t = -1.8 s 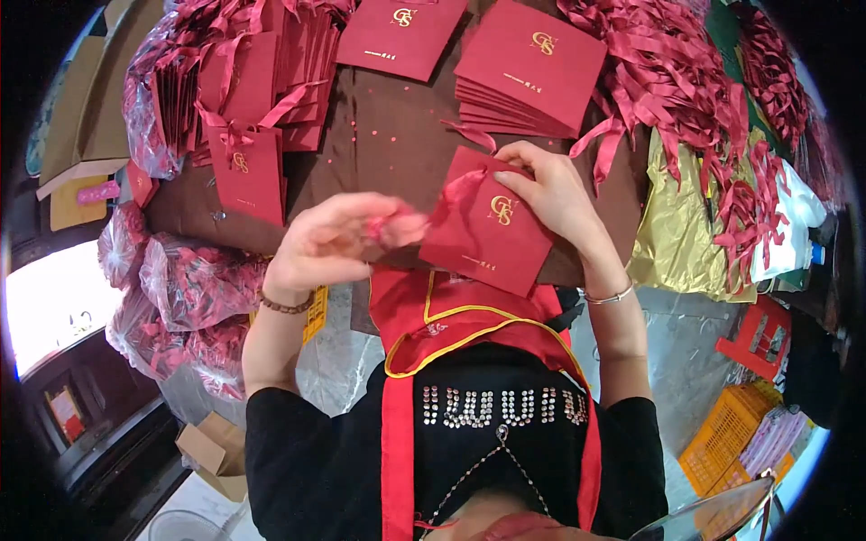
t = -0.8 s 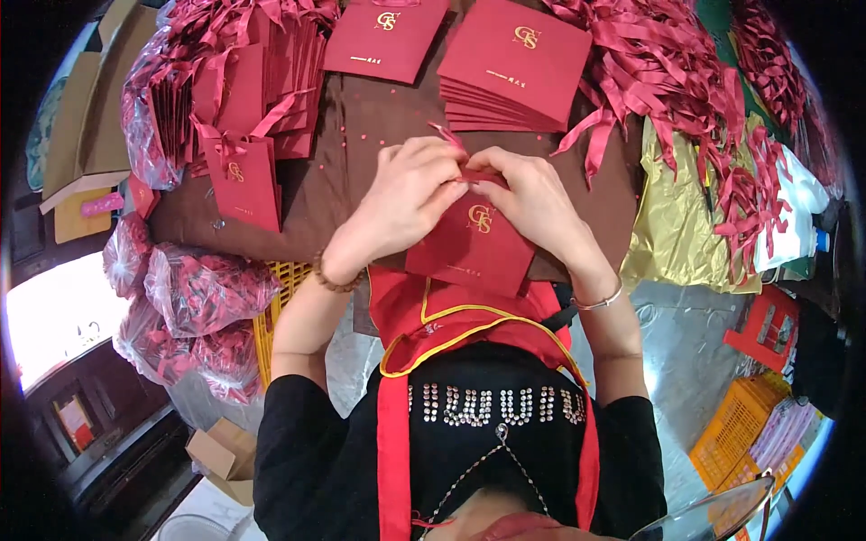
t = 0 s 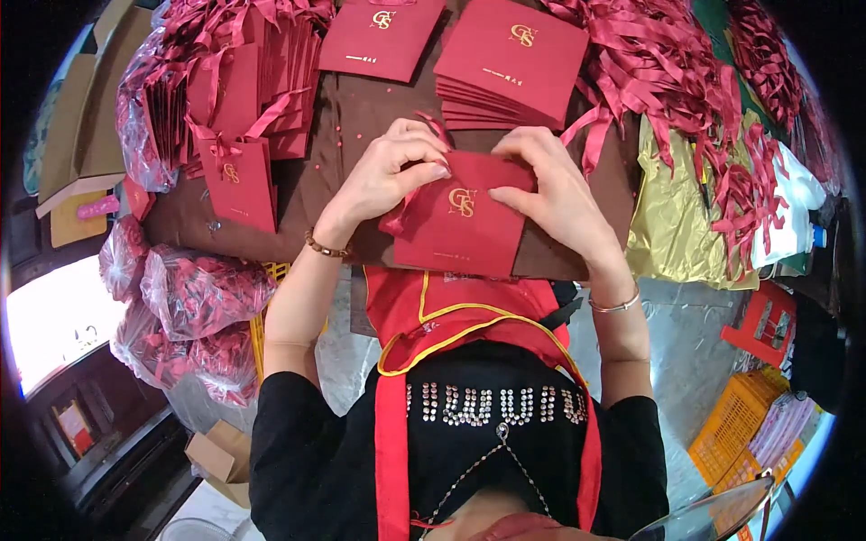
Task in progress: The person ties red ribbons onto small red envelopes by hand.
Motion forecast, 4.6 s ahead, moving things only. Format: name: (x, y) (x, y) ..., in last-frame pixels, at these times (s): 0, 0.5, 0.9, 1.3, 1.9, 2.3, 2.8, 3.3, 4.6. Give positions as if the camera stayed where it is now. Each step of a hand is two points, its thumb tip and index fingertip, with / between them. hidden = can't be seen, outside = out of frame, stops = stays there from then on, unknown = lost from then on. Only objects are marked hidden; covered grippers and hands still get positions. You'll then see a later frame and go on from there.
red paper gift bag with gold logo: (463, 214) (455, 214) (459, 213) (462, 216) (467, 221) (478, 234) (475, 253) (472, 233) (441, 237)
red satin ribbon: (398, 216) (397, 211) (461, 172) (431, 159) (439, 133) (441, 132) (403, 197) (438, 128) (432, 251)
left hand: (440, 174)/(440, 173) (438, 166)/(439, 164) (449, 178)/(461, 155) (468, 193)/(468, 184) (469, 193)/(474, 182) (471, 203)/(469, 199) (480, 208)/(473, 205) (481, 196)/(473, 191) (467, 189)/(457, 190)
right hand: (500, 192)/(501, 156) (504, 197)/(516, 172) (501, 192)/(505, 187) (498, 196)/(506, 190) (500, 199)/(507, 191) (500, 201)/(505, 192) (504, 199)/(503, 190) (503, 202)/(505, 185) (488, 213)/(488, 198)

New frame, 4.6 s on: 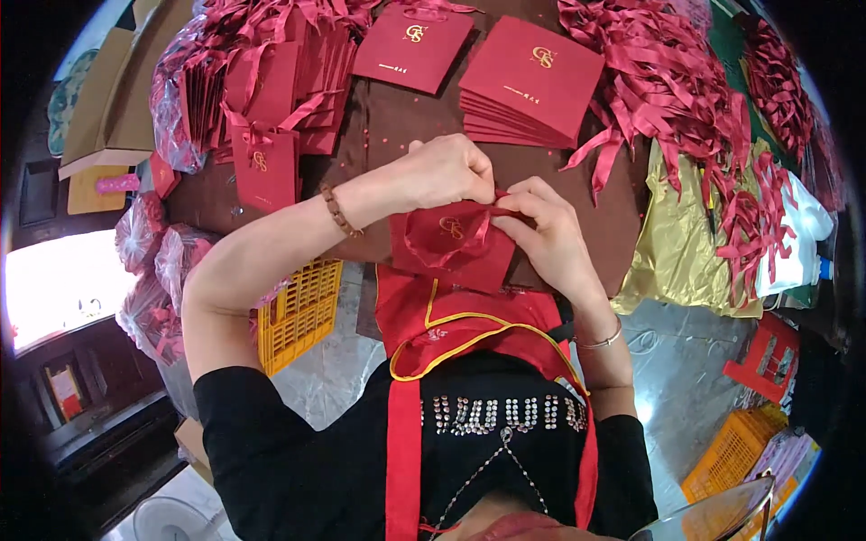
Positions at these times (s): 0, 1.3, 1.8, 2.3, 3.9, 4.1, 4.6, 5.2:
red paper gift bag with gold logo: (453, 241) (430, 224) (485, 223) (472, 237) (479, 235) (481, 236) stops
red satin ribbon: (444, 254) (493, 191) (483, 116) (474, 112) (487, 115) stops
red satin ribbon: hidden hidden (594, 146) (595, 138) (426, 124) stops
left hand: (482, 197)/(472, 198) (453, 214)/(501, 234) (423, 162)/(409, 125) (564, 193)/(583, 191) (446, 194)/(451, 180) (452, 192)/(459, 174) (458, 187)/(454, 185) (461, 192)/(456, 192)
right hand: (500, 221)/(501, 207) (498, 221)/(501, 195) (509, 212)/(513, 204) (504, 210)/(508, 200) (487, 198)/(499, 174) (486, 197)/(498, 172) (487, 198)/(493, 171) (489, 193)/(490, 179)

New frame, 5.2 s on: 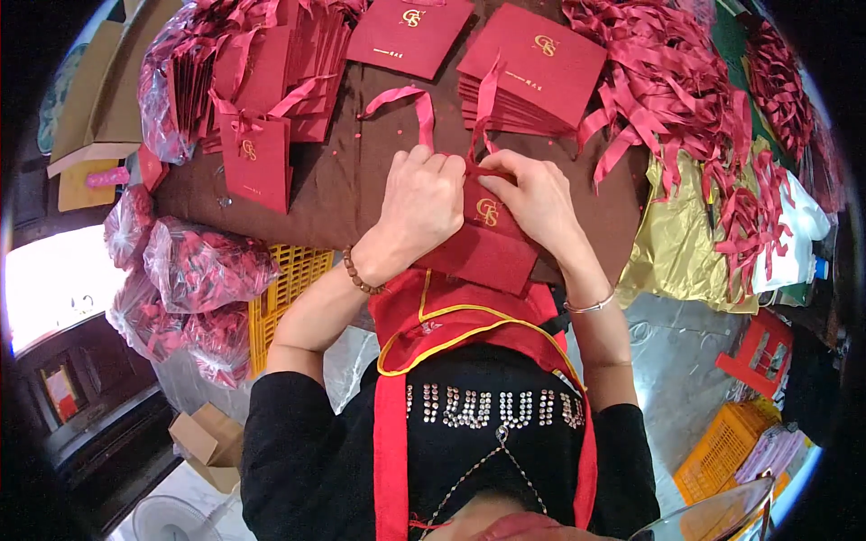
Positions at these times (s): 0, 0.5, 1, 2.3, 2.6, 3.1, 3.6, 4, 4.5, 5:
red paper gift bag with gold logo: (483, 230) (481, 233) (477, 242) (492, 230) (490, 230) (490, 230) (490, 243) (491, 237) (466, 237) (469, 231)
red satin ribbon: (486, 103) (486, 103) (486, 103) (486, 103) (486, 103) (486, 103) (486, 103) (530, 156) (482, 138) (443, 122)
red satin ribbon: (424, 111) (422, 101) (416, 118) (428, 157) (417, 170) (427, 117) (445, 168) (520, 167) (459, 180) (480, 161)
left hand: (457, 181)/(452, 181) (466, 184)/(462, 176) (454, 189)/(454, 187) (395, 136)/(396, 118) (346, 146)/(369, 127) (340, 95)/(362, 85) (514, 191)/(514, 182) (518, 178)/(516, 169) (464, 122)/(478, 134) (468, 170)/(477, 158)
right hand: (486, 182)/(487, 168) (490, 189)/(489, 173) (473, 208)/(473, 196) (534, 207)/(545, 181) (531, 216)/(543, 186) (539, 221)/(550, 189) (531, 223)/(548, 197) (538, 222)/(559, 202) (503, 222)/(524, 204) (485, 189)/(500, 171)

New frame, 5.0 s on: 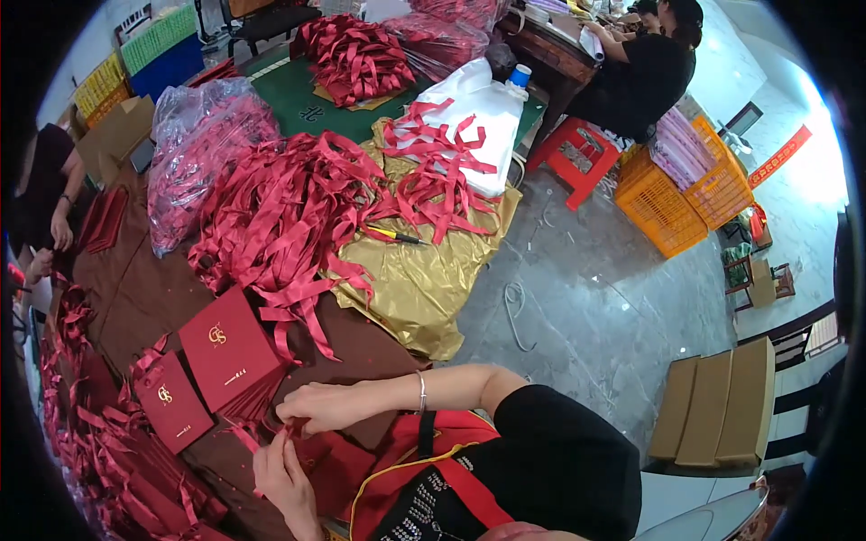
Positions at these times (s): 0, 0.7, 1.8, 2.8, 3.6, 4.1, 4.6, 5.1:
red paper gift bag with gold logo: (332, 463) (315, 463) (313, 457) (321, 463) (316, 470) (313, 478) (312, 482) (314, 487)
red satin ribbon: (246, 436) (240, 430) (246, 422) (249, 428) (248, 432) (240, 440) (242, 439) (224, 459)
red satin ribbon: (281, 436) (261, 470) (258, 497) (262, 497) (261, 501) (245, 504) (255, 511) (293, 499)
left hand: (285, 445)/(279, 434) (286, 449)/(280, 441) (294, 445)/(287, 444) (293, 440)/(288, 443) (300, 443)/(297, 446) (296, 450)/(278, 445) (296, 450)/(279, 442) (285, 445)/(285, 447)
right hand: (305, 436)/(297, 420) (303, 436)/(289, 417) (312, 422)/(303, 409) (305, 420)/(303, 420) (307, 427)/(303, 426) (313, 438)/(297, 429) (315, 440)/(299, 432) (313, 444)/(299, 438)

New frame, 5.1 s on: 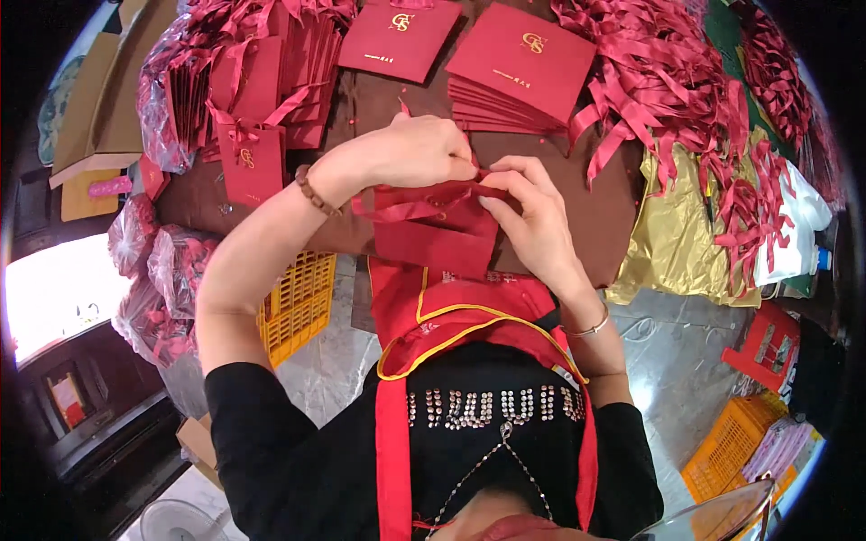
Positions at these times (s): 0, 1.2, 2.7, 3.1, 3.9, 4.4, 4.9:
red paper gift bag with gold logo: (436, 227) (443, 214) (321, 16) (393, 33) (400, 33) stops
red satin ribbon: (405, 108) (512, 154) hidden outside outside stops
red satin ribbon: (406, 210) (462, 175) outside outside stops
red paper gift bag with gold logo: (521, 61) (521, 61) (521, 61) (521, 61) (521, 61) (516, 77) (478, 216)
left hand: (466, 171)/(456, 171) (409, 102)/(419, 97) (293, 13)/outside (446, 45)/(434, 18) (523, 55)/(534, 44) (503, 137)/(514, 97) (567, 159)/(566, 141)
right hand: (487, 202)/(486, 183) (493, 209)/(495, 194) (501, 164)/(496, 154) (505, 183)/(500, 172) (559, 171)/(555, 160) (565, 175)/(560, 161) (518, 222)/(541, 175)

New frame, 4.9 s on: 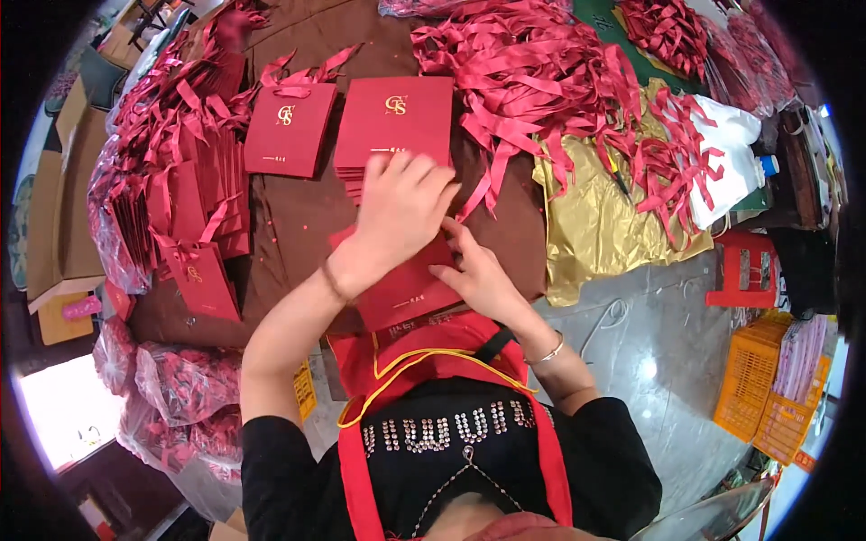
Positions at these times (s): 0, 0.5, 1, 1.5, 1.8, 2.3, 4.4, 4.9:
red paper gift bag with gold logo: (399, 275) (404, 255) (427, 250) (431, 256) (427, 259) (430, 267) (420, 285) (411, 292)
red satin ribbon: (480, 192) (412, 147) (235, 266) (270, 227) (271, 228) (292, 222) (302, 226) (353, 282)
left hand: (454, 198)/(447, 182) (395, 168)/(401, 158) (224, 249)/(219, 225) (349, 250)/(339, 229) (362, 234)/(355, 219) (366, 235)/(367, 226) (388, 243)/(392, 207) (377, 238)/(379, 238)
right hand: (435, 268)/(442, 218) (443, 263)/(451, 211) (446, 224)/(452, 196) (423, 239)/(424, 199) (418, 239)/(422, 205) (424, 232)/(426, 210) (416, 247)/(410, 229) (406, 259)/(400, 244)

